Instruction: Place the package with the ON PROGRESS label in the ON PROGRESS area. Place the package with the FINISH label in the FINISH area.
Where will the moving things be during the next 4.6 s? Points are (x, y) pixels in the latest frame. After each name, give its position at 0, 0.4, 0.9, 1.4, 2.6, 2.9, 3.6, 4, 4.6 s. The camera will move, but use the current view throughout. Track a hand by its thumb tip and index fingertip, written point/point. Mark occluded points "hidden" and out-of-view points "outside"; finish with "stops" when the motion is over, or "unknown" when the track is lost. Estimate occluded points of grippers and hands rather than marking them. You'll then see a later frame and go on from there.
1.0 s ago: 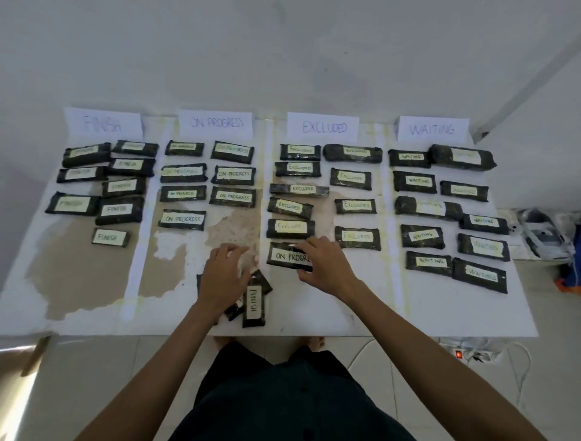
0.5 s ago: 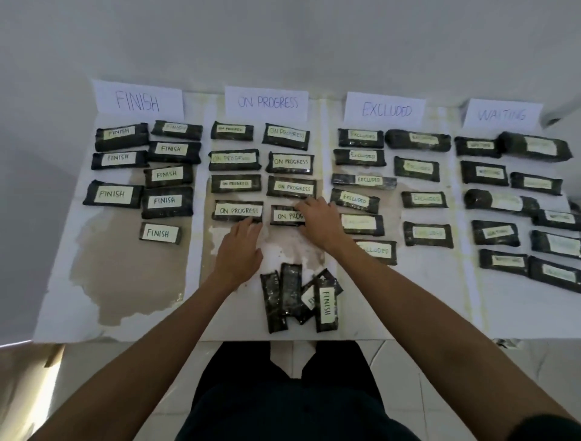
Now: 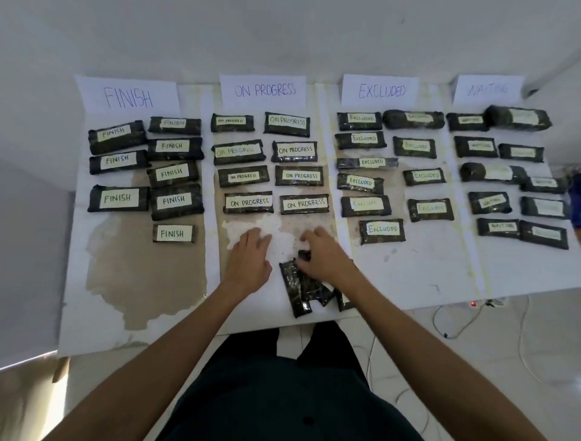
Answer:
black package labeled ON PROGRESS: (309, 278) (315, 251) (296, 246) (265, 260) (251, 233) stops
black package labeled ON PROGRESS: (294, 287) (294, 287) (294, 287) (294, 287) (287, 266) (291, 256) (304, 237) (311, 231) (308, 231)
black package labeled FINISH: (344, 298) (344, 298) (344, 298) (344, 298) (344, 298) (344, 298) (344, 298) (349, 285) (356, 274)
wide black package labeled FINISH: (325, 291) (325, 291) (325, 291) (325, 291) (325, 291) (325, 291) (325, 291) (325, 291) (339, 282)
left hand: (265, 264)/(266, 238) (252, 281)/(267, 260) (272, 259)/(268, 234) (272, 274)/(263, 236) (258, 259)/(265, 241) (272, 270)/(270, 248) (286, 249)/(297, 226) (290, 243)/(302, 220) (332, 290)/(335, 266)
right hand: (296, 261)/(302, 237) (318, 279)/(308, 255) (302, 264)/(303, 243) (270, 280)/(277, 256) (289, 275)/(291, 253) (291, 260)/(288, 244) (326, 248)/(333, 239) (353, 290)/(353, 258) (348, 288)/(359, 252)

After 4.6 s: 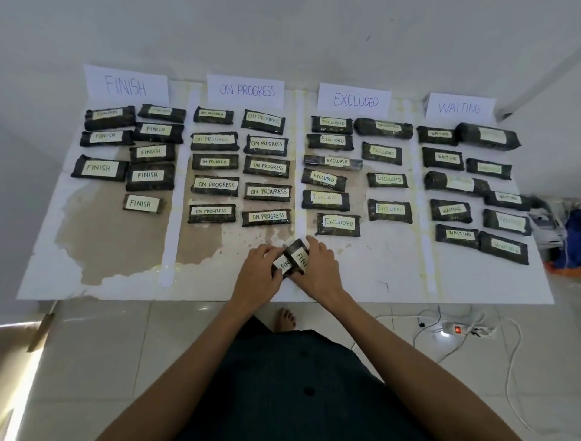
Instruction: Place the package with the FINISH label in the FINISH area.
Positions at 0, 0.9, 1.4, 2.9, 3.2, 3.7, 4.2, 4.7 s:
black package labeled FINISH: (301, 258) (122, 220) (85, 206) (95, 208) stops
wide black package labeled FINISH: (284, 264) (292, 248) (292, 248) (283, 263) (276, 253) (204, 243) (130, 239) (109, 234)
left hand: (275, 268)/(281, 247) (94, 250)/(86, 223) (65, 233)/(55, 205) (243, 280)/(240, 255) (248, 268)/(242, 244) (184, 268)/(175, 243) (116, 260)/(100, 236) (87, 263)/(81, 239)
right hand: (292, 270)/(308, 238) (134, 232)/(129, 213) (95, 214)/(88, 200) (297, 269)/(280, 249) (286, 267)/(278, 240) (217, 259)/(212, 232) (141, 248)/(141, 228) (120, 248)/(124, 229)

